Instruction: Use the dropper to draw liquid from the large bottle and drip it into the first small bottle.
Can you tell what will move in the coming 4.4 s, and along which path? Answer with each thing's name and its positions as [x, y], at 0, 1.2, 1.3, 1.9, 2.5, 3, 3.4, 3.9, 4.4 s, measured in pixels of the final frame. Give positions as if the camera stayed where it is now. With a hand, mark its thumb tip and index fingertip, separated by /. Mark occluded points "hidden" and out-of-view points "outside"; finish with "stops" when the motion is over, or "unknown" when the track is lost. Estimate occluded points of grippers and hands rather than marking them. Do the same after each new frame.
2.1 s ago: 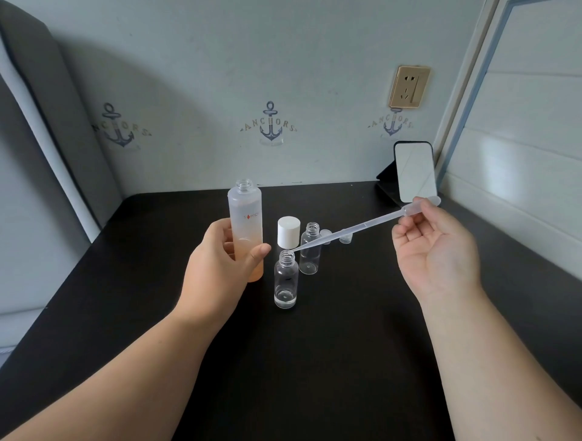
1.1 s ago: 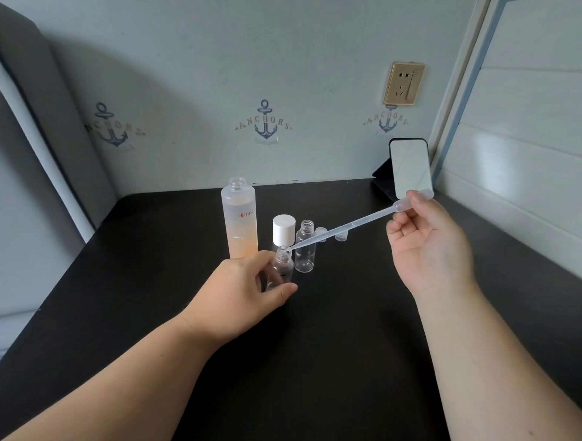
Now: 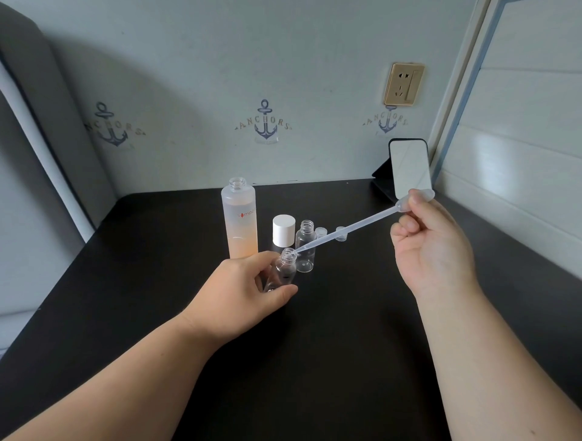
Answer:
large frosted bottle with orange base: [241, 229] [241, 229] [241, 229] [253, 229] [256, 237] [263, 241] [267, 243] [261, 241] [254, 232]
translucent plastic dropper: [362, 224] [350, 215] [348, 215] [349, 197] [355, 207] [336, 215] [309, 226] [326, 215] [357, 202]
left hand: [293, 288]/[279, 285] [226, 229]/[212, 214] [242, 232]/[216, 207] [262, 247]/[255, 224] [256, 254]/[250, 221] [261, 258]/[256, 223] [263, 259]/[259, 224] [259, 257]/[250, 221] [255, 249]/[244, 217]
right hand: [405, 200]/[409, 196] [401, 200]/[396, 201] [399, 202]/[395, 204] [410, 196]/[402, 198] [404, 201]/[412, 197] [383, 203]/[390, 200] [359, 214]/[358, 206] [379, 205]/[373, 199] [408, 199]/[404, 197]

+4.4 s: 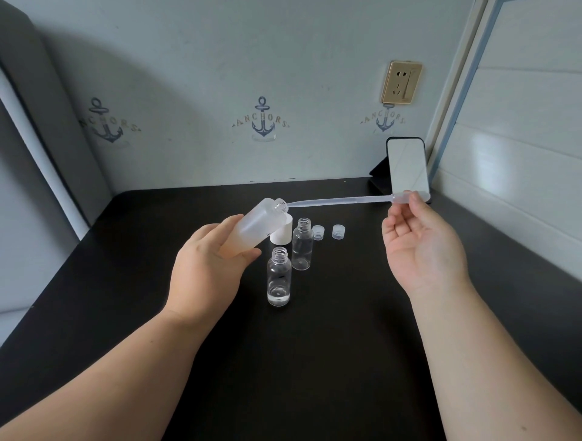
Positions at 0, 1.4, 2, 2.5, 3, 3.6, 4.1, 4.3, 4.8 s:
large frosted bottle with orange base: [251, 230] [238, 227] [238, 227] [238, 227] [238, 227] [238, 227] [238, 227] [238, 227] [244, 229]
translucent plastic dropper: [355, 200] [357, 220] [361, 221] [360, 222] [359, 223] [359, 222] [361, 215] [356, 210] [347, 195]
left hand: [252, 247]/[241, 215] [270, 251]/[263, 260] [287, 286]/[284, 268] [289, 287]/[286, 268] [289, 287]/[286, 269] [290, 287]/[285, 276] [259, 248]/[265, 249] [226, 233]/[212, 214] [258, 244]/[249, 229]

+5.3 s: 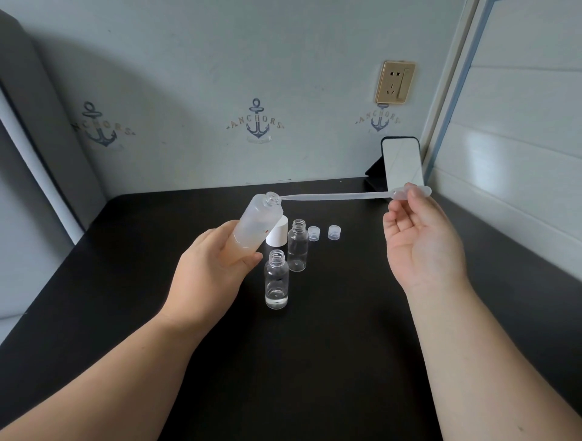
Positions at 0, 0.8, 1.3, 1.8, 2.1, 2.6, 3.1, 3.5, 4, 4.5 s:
large frosted bottle with orange base: [251, 230] [258, 241] [260, 242] [257, 241] [251, 235] [236, 225] [233, 229] stops
translucent plastic dropper: [353, 195] [336, 212] [307, 222] [329, 212] [349, 201] [353, 202] [355, 222] [354, 221] [356, 220] [358, 219]
left hand: [255, 253]/[252, 227] [253, 258]/[250, 227] [255, 260]/[250, 227] [254, 258]/[248, 226] [249, 255]/[242, 225] [248, 242]/[236, 232] [253, 244]/[227, 224] [226, 238]/[228, 242] [284, 290]/[275, 281] [283, 289]/[281, 273]
right hand: [404, 193]/[405, 189] [382, 199]/[388, 197] [356, 209]/[355, 201] [381, 201]/[379, 192] [400, 196]/[397, 193] [407, 195]/[401, 195] [400, 198]/[398, 199] [400, 196]/[398, 197] [402, 195]/[401, 196] [401, 194]/[403, 192]

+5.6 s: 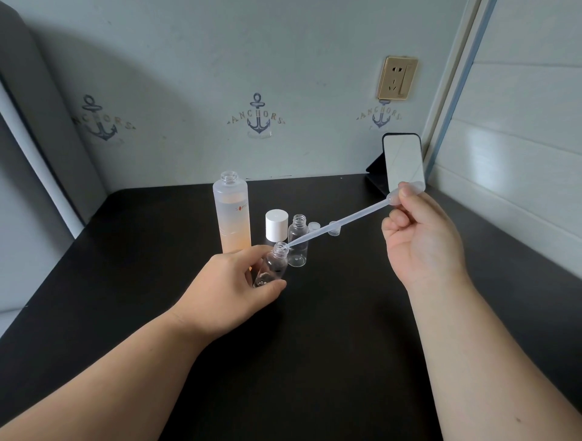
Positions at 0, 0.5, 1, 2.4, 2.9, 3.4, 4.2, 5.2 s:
large frosted bottle with orange base: [233, 223] [233, 223] [233, 223] [251, 227] [255, 234] [261, 237] [261, 237] [242, 222]
translucent plastic dropper: [354, 216] [354, 217] [353, 210] [361, 194] [343, 202] [326, 212] [312, 216] [354, 191]
left hand: [282, 281]/[281, 266] [282, 281]/[276, 272] [253, 241]/[256, 243] [251, 247]/[246, 219] [256, 252]/[252, 222] [260, 253]/[259, 223] [260, 253]/[253, 221] [247, 240]/[240, 224]
right hand: [396, 194]/[397, 189] [398, 195]/[398, 191] [403, 195]/[399, 193] [409, 187]/[412, 186] [391, 193]/[395, 187] [372, 198]/[378, 195] [362, 202]/[359, 193] [407, 191]/[403, 192]

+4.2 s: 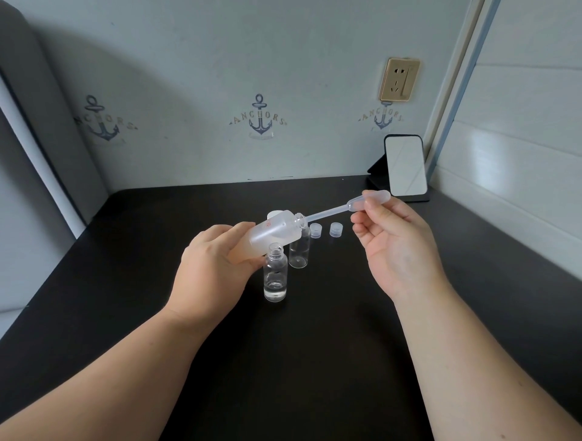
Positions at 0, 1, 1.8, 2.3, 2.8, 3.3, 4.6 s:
large frosted bottle with orange base: [263, 238] [244, 223] [238, 226] stops
translucent plastic dropper: [315, 217] [356, 192] [355, 216] stops
left hand: [262, 254]/[255, 222] [249, 241]/[242, 225] [252, 235]/[232, 215] [278, 264]/[268, 262] [283, 283]/[277, 276] stops
right hand: [365, 203]/[362, 195] [410, 192]/[405, 194] [401, 196]/[400, 199] [402, 195]/[403, 197] [403, 194]/[407, 197] [402, 191]/[406, 196] [400, 195]/[399, 189]

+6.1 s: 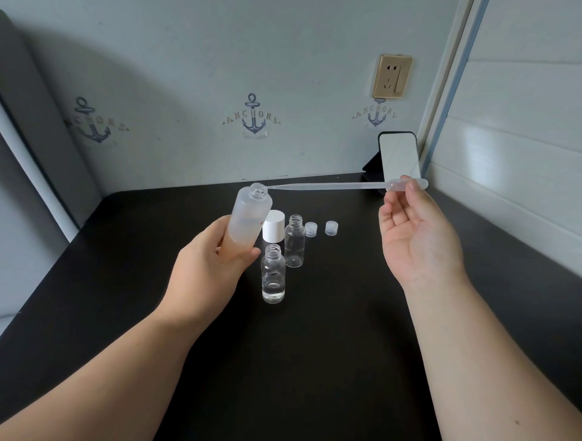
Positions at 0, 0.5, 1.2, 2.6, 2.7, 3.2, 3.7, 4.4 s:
large frosted bottle with orange base: [244, 225] [247, 228] [257, 236] [252, 233] [249, 230] [234, 222] [230, 227] [229, 227]
translucent plastic dropper: [347, 185] [357, 193] [323, 211] [335, 204] [345, 197] [354, 199] [351, 216] [351, 216]
left hand: [255, 247]/[248, 223] [247, 251]/[244, 221] [249, 257]/[242, 219] [248, 253]/[239, 218] [246, 251]/[236, 216] [245, 242]/[235, 229] [252, 241]/[223, 218] [287, 274]/[273, 263]
right hand: [404, 185]/[398, 184] [405, 187]/[407, 181] [371, 198]/[376, 193] [389, 193]/[385, 192] [397, 192]/[392, 189] [406, 190]/[401, 193] [397, 193]/[393, 193] [397, 191]/[395, 195]

